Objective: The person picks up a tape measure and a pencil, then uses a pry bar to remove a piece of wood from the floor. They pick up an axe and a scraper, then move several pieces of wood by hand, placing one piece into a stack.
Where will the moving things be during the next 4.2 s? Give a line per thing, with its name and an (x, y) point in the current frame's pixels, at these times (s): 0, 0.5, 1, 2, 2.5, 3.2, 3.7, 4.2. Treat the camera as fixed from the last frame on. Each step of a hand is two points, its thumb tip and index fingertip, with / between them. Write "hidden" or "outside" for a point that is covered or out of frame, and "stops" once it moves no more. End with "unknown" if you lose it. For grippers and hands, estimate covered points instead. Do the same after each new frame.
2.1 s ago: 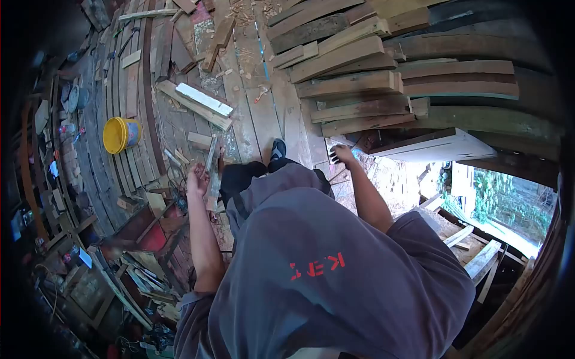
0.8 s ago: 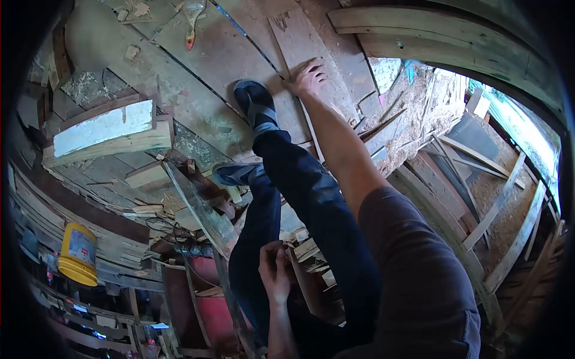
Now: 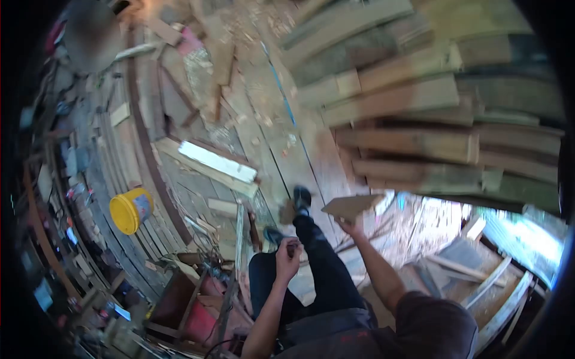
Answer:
short flat brown plank: (350, 206) (353, 200) (344, 187) (369, 132) (375, 139) (377, 136) (393, 147) (393, 147)
left hand: (302, 245)/(296, 238) (346, 281)/(333, 261) (359, 253)/(354, 224) (329, 236)/(319, 217) (323, 245)/(314, 230) (313, 248)/(303, 231) (250, 280)/(247, 276) (220, 296)/(224, 294)
right hand: (335, 219)/(342, 204) (335, 235)/(336, 208) (428, 228)/(393, 226) (413, 139)/(411, 132) (424, 144)/(426, 141) (418, 156)/(426, 139) (363, 179)/(361, 182) (249, 200)/(252, 185)

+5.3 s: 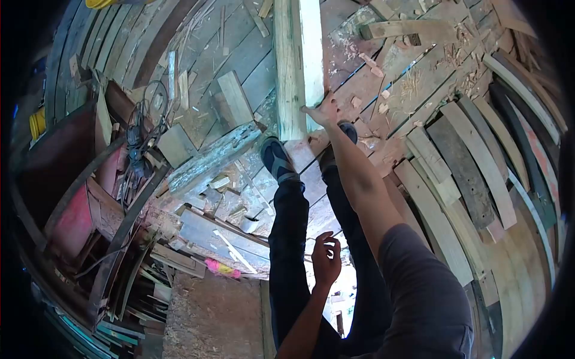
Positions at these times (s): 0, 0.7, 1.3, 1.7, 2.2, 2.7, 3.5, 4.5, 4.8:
white-painted wood block: (312, 56) (372, 118) (413, 220) (425, 226) (423, 230) (417, 236) (413, 237) (406, 221) (406, 221)
left hand: (338, 243)/(332, 234) (320, 249)/(316, 243) (423, 229)/(413, 221) (454, 237)/(443, 225) (450, 241)/(447, 226) (446, 251)/(444, 237) (443, 260)/(445, 245) (495, 292)/(509, 269) unknown
right hand: (304, 109)/(333, 90) (416, 140)/(382, 129) (435, 246)/(434, 226) (440, 249)/(444, 235) (436, 248)/(440, 236) (429, 254)/(435, 243) (424, 256)/(430, 245) (414, 286)/(406, 286) (448, 297)/(441, 292)

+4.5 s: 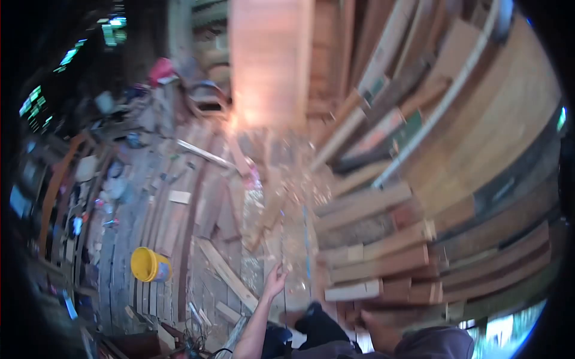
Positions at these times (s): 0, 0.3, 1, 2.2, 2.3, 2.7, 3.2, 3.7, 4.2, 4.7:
long pale wooden beam: (228, 275) (228, 275) (228, 275) (228, 275) (228, 275) (228, 275) (228, 275) (229, 275) (217, 274) (222, 273)
left hand: (286, 271)/(280, 262) outside unknown
right hand: (358, 311)/(354, 317) (342, 294)/(338, 297) (266, 330)/(269, 331) (362, 313)/(360, 316) (378, 316)/(376, 319) (344, 280)/(341, 284) (248, 299)/(251, 292) (246, 310)/(254, 294) (231, 297)/(239, 291) (218, 259)/(211, 269)

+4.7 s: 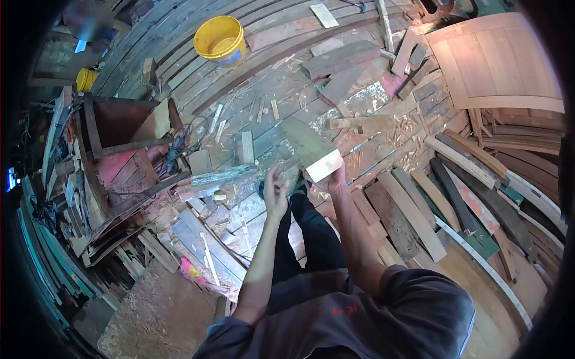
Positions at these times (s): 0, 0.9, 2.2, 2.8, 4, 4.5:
long pale wooden beam: (311, 147) (331, 157) (331, 175) (342, 178) (358, 186) (362, 174)
left hand: (288, 180)/(278, 167) (341, 193)/(337, 177) (210, 184)/(210, 184) unknown
right hand: (338, 149)/(319, 147) (353, 171)/(359, 172) (335, 182)/(363, 168) (356, 188)/(376, 169) (371, 197)/(388, 177) (380, 189)/(399, 186)

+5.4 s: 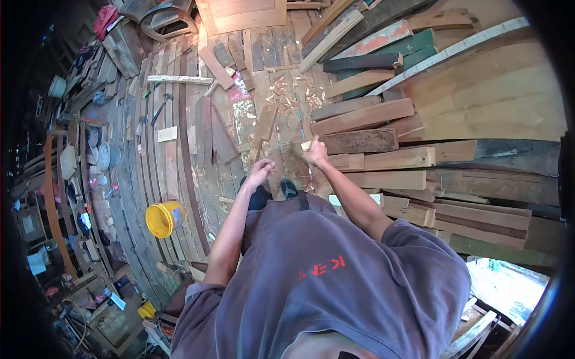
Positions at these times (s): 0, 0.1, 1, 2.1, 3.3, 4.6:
long pale wooden beam: (303, 149) (304, 146) (306, 131) (335, 83) (360, 58) (355, 57)
left hand: (273, 163)/(276, 165) (274, 158)/(276, 160) (270, 102)/(272, 106) (341, 39)/(352, 37) (351, 14)/(358, 13) (341, 53)/(340, 55)
right hand: (302, 153)/(318, 138) (304, 150)/(320, 137) (302, 118)/(317, 111) (345, 39)/(355, 39) (377, 26)/(387, 26) (255, 67)/(252, 69)

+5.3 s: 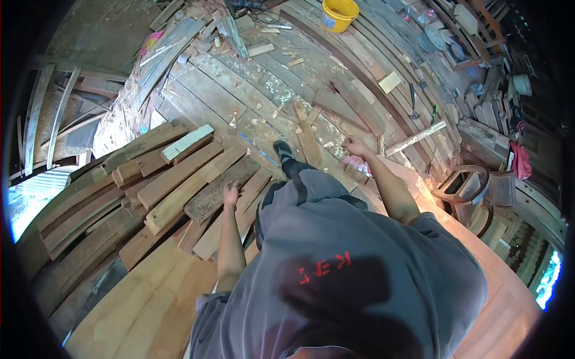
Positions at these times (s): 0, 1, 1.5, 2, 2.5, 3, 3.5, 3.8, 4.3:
notched brown wood piece: (306, 135) (306, 135) (306, 135) (305, 130) (305, 132) (308, 151) (299, 167) (292, 183) (278, 216)
left hand: (237, 181)/(235, 181) (269, 202)/(268, 202) (318, 166)/(316, 164) (319, 164)/(316, 163) (315, 171)/(312, 171) (304, 150)/(290, 143) (299, 168)/(287, 162) (296, 192)/(282, 191) (277, 226)/(265, 229)
right hand: (342, 145)/(343, 145) (339, 131)/(339, 134) (310, 110)/(313, 113) (295, 114)/(305, 105) (295, 113)/(303, 107) (309, 151)/(310, 141) (305, 169)/(301, 155) (322, 164)/(316, 153) (319, 167)/(314, 158)

